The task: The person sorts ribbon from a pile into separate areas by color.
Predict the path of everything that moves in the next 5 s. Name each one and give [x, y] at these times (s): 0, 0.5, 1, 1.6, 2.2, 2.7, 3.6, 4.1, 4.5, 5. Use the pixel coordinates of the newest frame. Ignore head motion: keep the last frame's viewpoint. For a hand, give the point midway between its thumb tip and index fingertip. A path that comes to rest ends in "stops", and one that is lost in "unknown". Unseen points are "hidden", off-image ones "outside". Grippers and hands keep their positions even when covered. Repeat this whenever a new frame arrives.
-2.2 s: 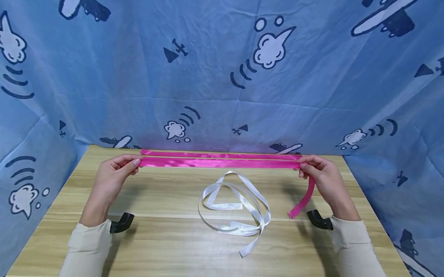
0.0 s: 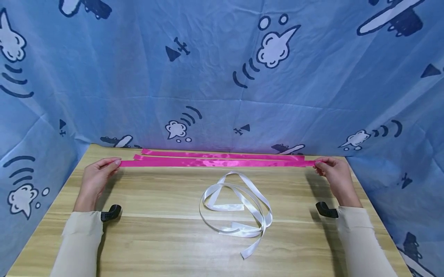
left hand: [128, 159] [136, 159] [140, 159] [140, 160] [130, 160] [158, 155] [224, 167] [234, 173] [238, 178] [239, 181]
right hand: [322, 161] [320, 164] [320, 167] [321, 168] [327, 168] [302, 168] [256, 173] [247, 175] [246, 179] [247, 180]

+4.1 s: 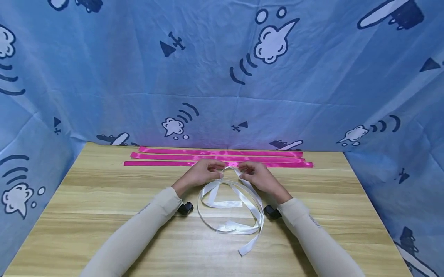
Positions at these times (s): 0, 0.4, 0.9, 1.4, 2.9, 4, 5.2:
white satin ribbon: [237, 171] [236, 173] [235, 176] [237, 176] [239, 171] [222, 162] [237, 183]
left hand: [232, 170] [236, 176] [237, 178] [234, 180] [202, 175] [160, 163] [235, 174]
right hand: [245, 172] [244, 176] [245, 177] [250, 177] [273, 168] [297, 162] [286, 166]

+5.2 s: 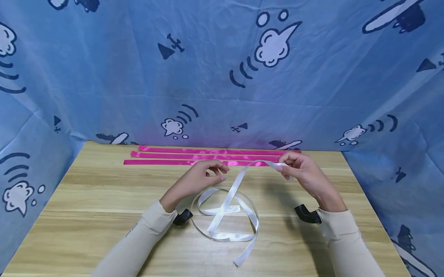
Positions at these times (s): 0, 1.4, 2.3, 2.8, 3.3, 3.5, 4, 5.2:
white satin ribbon: [237, 182] [242, 175] [223, 162] [223, 161] [219, 164] [217, 168] [215, 172] [214, 174]
left hand: [235, 175] [251, 178] [202, 166] [177, 162] [159, 164] [158, 167] [159, 171] [154, 166]
right hand: [285, 168] [284, 169] [307, 159] [309, 160] [299, 164] [295, 168] [290, 172] [294, 170]

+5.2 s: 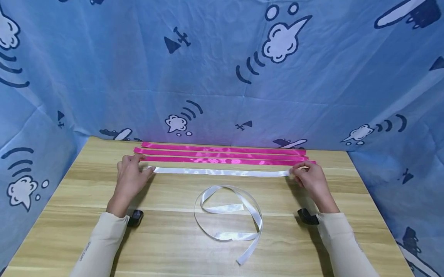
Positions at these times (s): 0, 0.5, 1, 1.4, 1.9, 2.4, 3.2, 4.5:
left hand: [158, 163] [197, 172] [218, 179] [228, 181] [235, 183] [237, 186] [233, 184] [183, 180]
right hand: [299, 169] [267, 177] [246, 184] [240, 185] [242, 187] [243, 187] [249, 184] [294, 181]

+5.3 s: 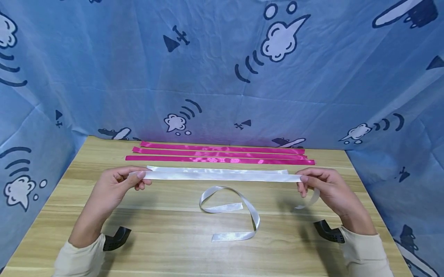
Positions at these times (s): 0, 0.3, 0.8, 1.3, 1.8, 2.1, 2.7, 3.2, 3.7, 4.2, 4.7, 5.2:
white satin ribbon: [223, 176] [220, 175] [218, 172] [217, 169] [216, 170] [214, 173] [212, 177] [214, 177] [214, 177] [214, 177] [216, 181] [216, 181]
left hand: [156, 171] [147, 171] [136, 169] [133, 167] [135, 169] [136, 170] [138, 173] [142, 172] [143, 172] [139, 165] [184, 169] [218, 182]
right hand: [306, 178] [311, 177] [318, 174] [319, 173] [310, 173] [305, 175] [303, 178] [304, 181] [304, 182] [312, 176] [285, 175] [253, 184]

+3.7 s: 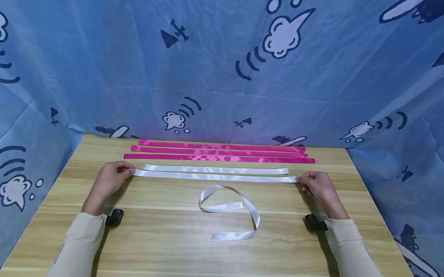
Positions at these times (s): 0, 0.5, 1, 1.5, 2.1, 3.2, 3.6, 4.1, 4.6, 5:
white satin ribbon: [239, 193] [239, 193] [239, 193] [239, 193] [232, 189] [234, 193] [233, 196] [236, 194] [235, 189] [231, 187]
left hand: [142, 170] [137, 164] [184, 168] [218, 181] [230, 185] [234, 196] [231, 198] [222, 199] [202, 194] [186, 189]
right hand: [304, 180] [313, 174] [286, 174] [253, 183] [241, 191] [244, 192] [245, 195] [257, 194] [271, 188] [278, 186]

